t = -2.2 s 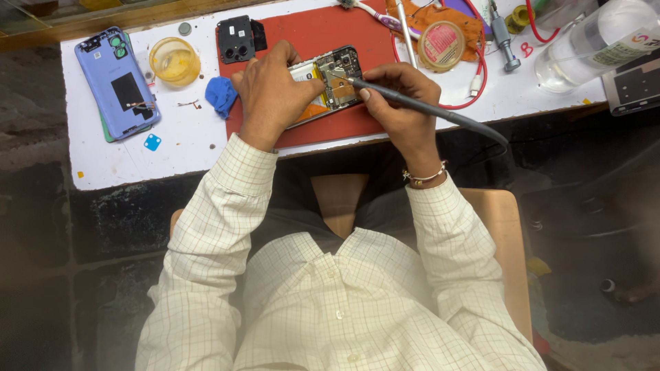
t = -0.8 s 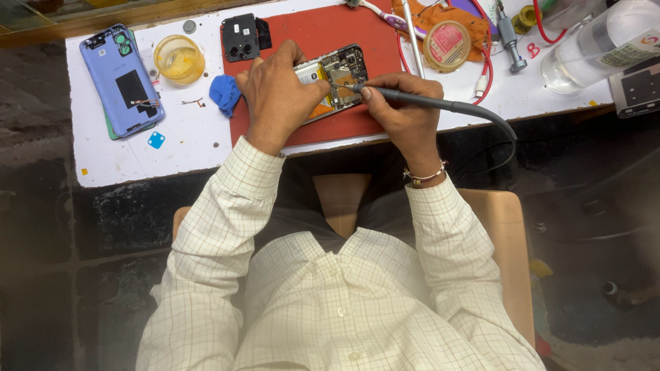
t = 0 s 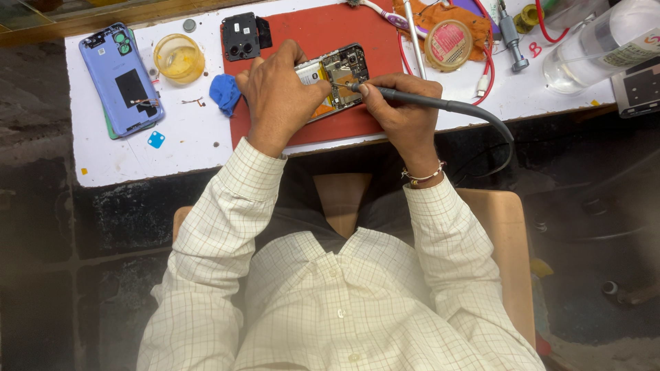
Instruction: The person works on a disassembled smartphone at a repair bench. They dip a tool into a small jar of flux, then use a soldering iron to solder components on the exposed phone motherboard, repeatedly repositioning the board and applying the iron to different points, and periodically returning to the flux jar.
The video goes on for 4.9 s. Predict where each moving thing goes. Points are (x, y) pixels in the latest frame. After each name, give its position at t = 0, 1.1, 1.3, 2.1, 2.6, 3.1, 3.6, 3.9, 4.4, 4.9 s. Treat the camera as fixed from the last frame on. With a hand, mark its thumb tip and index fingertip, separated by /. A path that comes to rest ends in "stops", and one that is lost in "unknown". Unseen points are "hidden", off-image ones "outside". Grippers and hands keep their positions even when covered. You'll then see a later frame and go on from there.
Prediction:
dark grey soldering iron: (410, 98) (410, 96) (410, 96) (412, 97) (417, 95) (416, 95) (416, 96) (425, 99) stops
left hand: (324, 87)/(302, 67) (324, 87)/(301, 65) (324, 87)/(303, 66) (322, 88)/(300, 66) (321, 88)/(300, 68) (319, 88)/(296, 65) (319, 88)/(298, 65) (322, 93)/(298, 63) (334, 80)/(301, 57) (277, 122)/(266, 110)
right hand: (363, 84)/(367, 82) (363, 82)/(366, 83) (363, 82)/(366, 83) (364, 82)/(367, 83) (372, 78)/(374, 81) (370, 78)/(373, 78) (372, 79)/(375, 80) (381, 76)/(382, 78) (388, 80)/(391, 76) (397, 79)/(402, 74)

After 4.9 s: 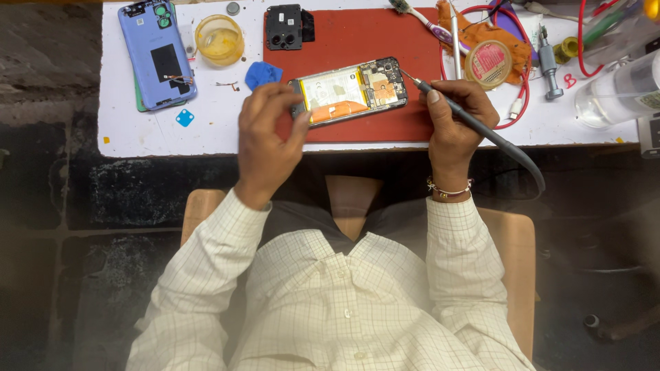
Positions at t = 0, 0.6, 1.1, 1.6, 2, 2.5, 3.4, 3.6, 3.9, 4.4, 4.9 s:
dark grey soldering iron: (464, 115) (474, 111) (483, 101) (449, 89) (444, 77) (450, 86) stops
opened smartphone with exposed motherboard: (346, 93) (348, 95) (348, 95) (348, 95) (348, 95) (348, 95) (351, 104) stops
silver precision craft knife: (456, 45) (456, 45) (456, 45) (456, 45) (456, 45) (456, 45) (465, 49) (495, 56) (465, 106) (434, 141) (433, 141)
left hand: (307, 116)/(298, 102) (313, 144)/(305, 129) (320, 156)/(305, 146) (363, 191)/(358, 181) (381, 150)/(377, 139) (360, 131)/(353, 124) (363, 133)/(363, 107) (365, 138)/(363, 106) (368, 141)/(367, 111) (369, 143)/(368, 111) (361, 115)/(354, 113)
right hand: (433, 91)/(437, 86) (455, 81)/(468, 79) (482, 91)/(477, 80) (460, 87)/(444, 80) (459, 87)/(428, 93) (512, 117)/(518, 113) (464, 58)/(474, 62) (495, 55)/(503, 61) (467, 120)/(472, 118) (434, 152)/(437, 147) (432, 149)/(435, 145)

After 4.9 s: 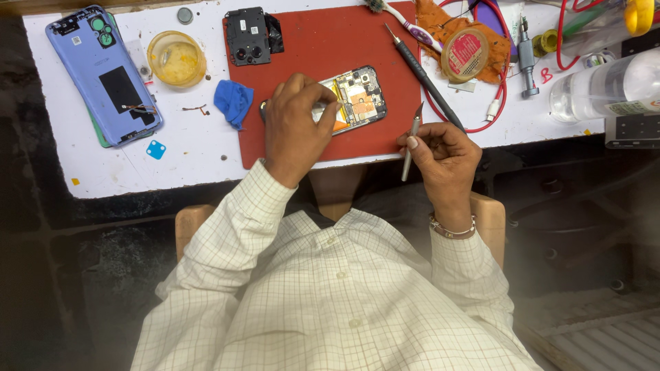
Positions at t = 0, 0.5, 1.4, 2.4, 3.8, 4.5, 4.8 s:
silver precision craft knife: (411, 143) (418, 156) (413, 152) (407, 153) (385, 137) stops
left hand: (335, 106)/(328, 105) (336, 96)/(322, 96) stops
right hand: (410, 137)/(413, 132) (420, 139)/(436, 124) (415, 141)/(422, 129) (391, 146)/(390, 124) (369, 129)/(369, 117) stops

